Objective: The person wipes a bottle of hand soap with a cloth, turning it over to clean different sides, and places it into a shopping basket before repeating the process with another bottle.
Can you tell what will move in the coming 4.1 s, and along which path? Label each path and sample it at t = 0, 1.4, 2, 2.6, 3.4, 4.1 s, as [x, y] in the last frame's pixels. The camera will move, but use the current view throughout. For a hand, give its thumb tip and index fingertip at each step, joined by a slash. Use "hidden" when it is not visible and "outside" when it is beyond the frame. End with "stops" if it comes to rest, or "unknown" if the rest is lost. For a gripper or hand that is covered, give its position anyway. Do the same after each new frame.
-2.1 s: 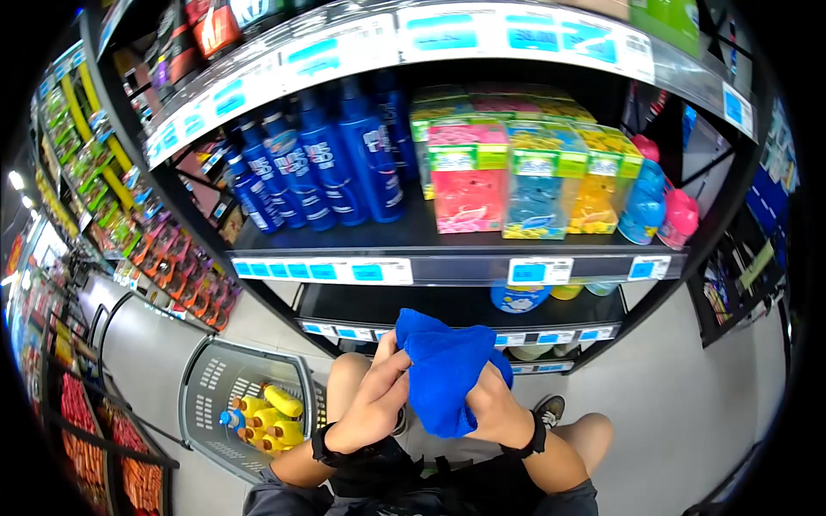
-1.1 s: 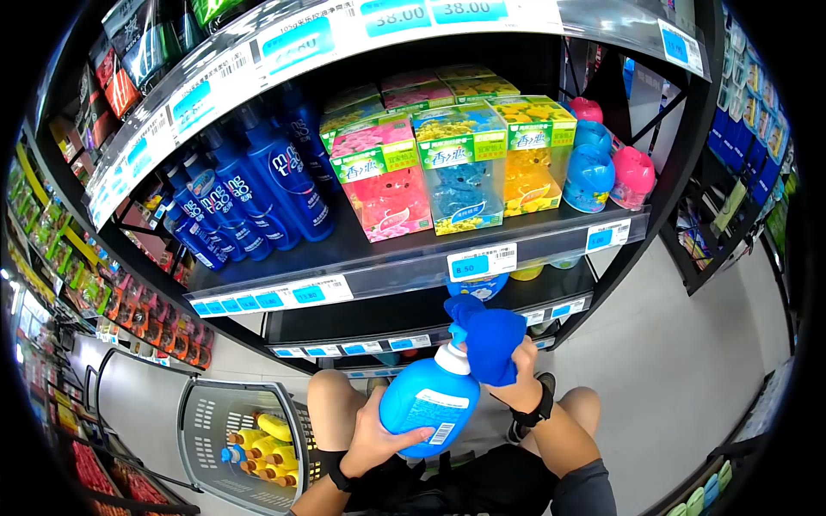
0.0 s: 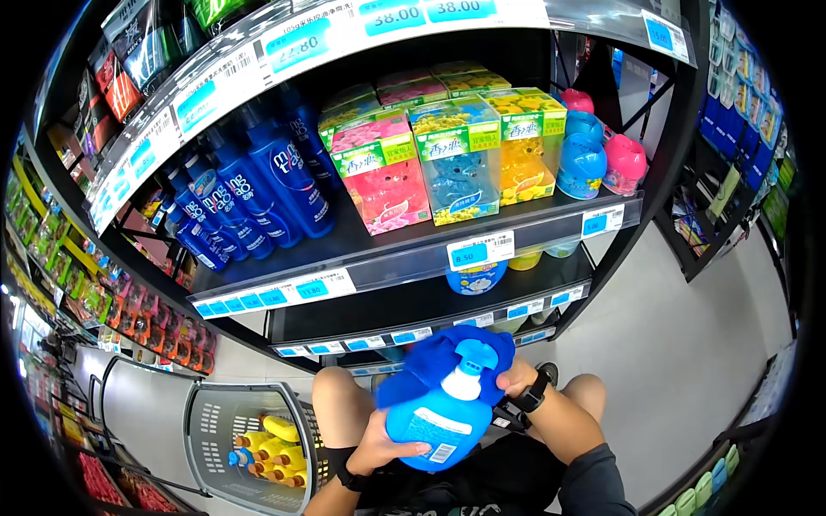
blue pump bottle of hand soap: [441, 422] [445, 417] [409, 383] [393, 367] [397, 373] [380, 400]
dark blue cloth: [435, 359] [416, 368] [468, 362] [449, 386] [463, 376] [427, 385]
left hand: [429, 438]/[416, 389] [417, 434]/[430, 395] [410, 403]/[391, 376] [402, 397]/[352, 363] [405, 408]/[356, 353] [391, 395]/[364, 374]
right hand: [496, 373]/[451, 334] [453, 355]/[431, 349] [442, 388]/[436, 357] [431, 393]/[418, 365] [437, 410]/[420, 356] [413, 454]/[404, 384]

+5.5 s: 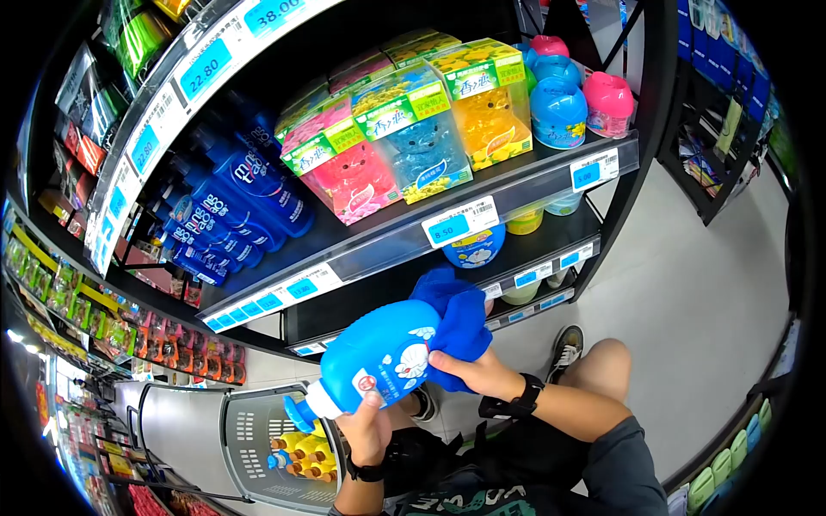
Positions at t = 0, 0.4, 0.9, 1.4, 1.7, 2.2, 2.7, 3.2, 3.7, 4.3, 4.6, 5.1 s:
blue pump bottle of hand soap: [377, 357] [388, 379] [399, 390] [378, 394] [399, 406] [411, 411] [376, 398] [392, 387] [384, 380] [399, 389] [394, 378] [379, 373]
dark blue cloth: [457, 320] [432, 342] [431, 356] [455, 355] [454, 378] [453, 376] [434, 373] [442, 383] [449, 352] [422, 356] [444, 355] [447, 384]
left hand: [372, 392]/[344, 356] [416, 396]/[373, 362] [434, 402]/[400, 362] [366, 427]/[332, 380] [364, 418]/[365, 369] [392, 431]/[386, 376] [367, 417]/[345, 363] [411, 420]/[351, 376] [406, 406]/[352, 363] [431, 403]/[384, 361] [421, 396]/[370, 356] [407, 399]/[339, 363]
right hand: [431, 356]/[424, 337] [421, 409]/[415, 356] [435, 417]/[426, 366] [453, 340]/[422, 340] [449, 342]/[410, 366] [433, 363]/[410, 368] [434, 380]/[417, 367] [446, 318]/[404, 336] [435, 352]/[421, 338] [420, 400]/[428, 367] [444, 322]/[420, 329] [442, 319]/[396, 340]

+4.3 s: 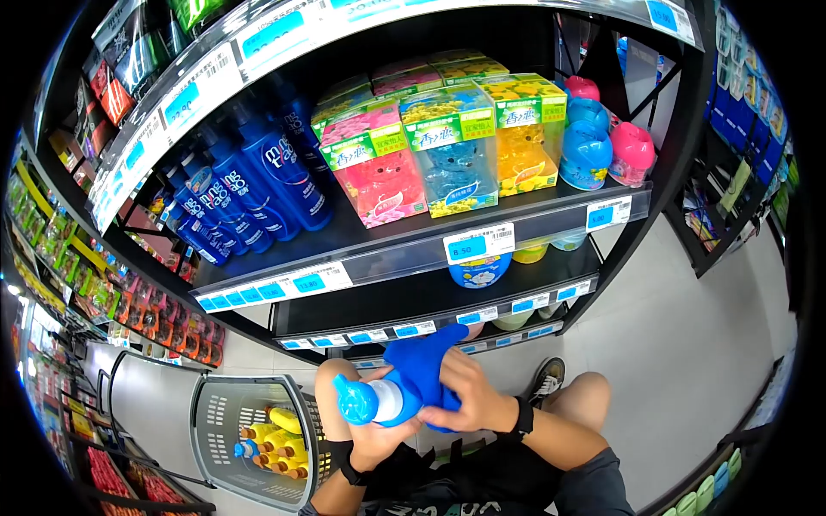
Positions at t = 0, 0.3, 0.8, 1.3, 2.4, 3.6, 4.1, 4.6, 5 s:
blue pump bottle of hand soap: [395, 396] [394, 385] [383, 378] [375, 371] [399, 396] [418, 406] [409, 406] [418, 418] [411, 411]
dark blue cloth: [425, 366] [442, 369] [441, 397] [441, 340] [453, 407] [466, 374] [461, 370] [439, 356] [496, 324]
left hand: [424, 414]/[384, 367] [419, 405]/[373, 360] [406, 407]/[345, 364] [381, 384]/[339, 351] [348, 368]/[343, 336] [381, 412]/[411, 387] [370, 412]/[405, 391] [393, 425]/[419, 392] [367, 417]/[399, 394]
right hand: [418, 409]/[429, 378] [448, 336]/[421, 340] [447, 333]/[396, 348] [408, 410]/[407, 378] [429, 354]/[393, 375] [459, 337]/[436, 334] [450, 342]/[448, 344] [457, 354]/[452, 327] [506, 306]/[484, 295]

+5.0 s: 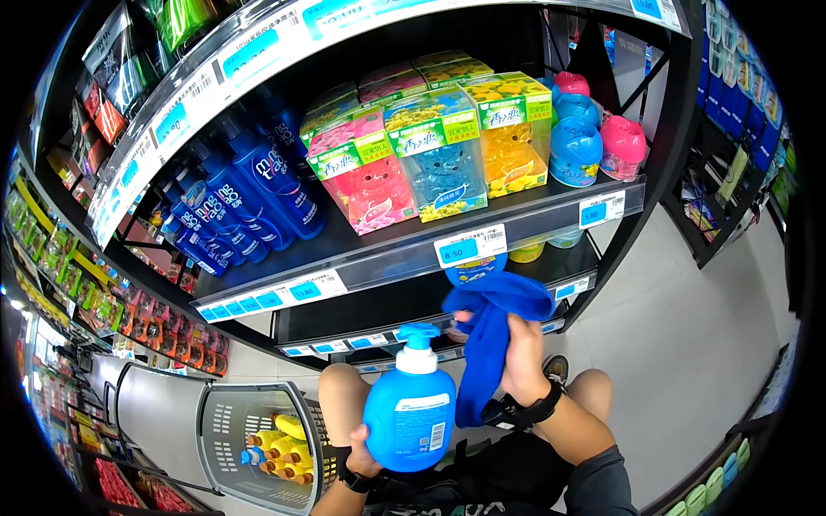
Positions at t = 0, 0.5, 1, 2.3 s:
blue pump bottle of hand soap: [410, 414] [410, 419] [409, 414] [388, 385]
dark blue cloth: [490, 325] [441, 351] [460, 328] [441, 420]
left hand: [367, 421]/[399, 398] [362, 414]/[399, 403] [357, 408]/[397, 397] [384, 416]/[357, 372]
right hand: [500, 307]/[478, 297] [432, 362]/[428, 329] [464, 327]/[451, 308] [429, 359]/[398, 374]

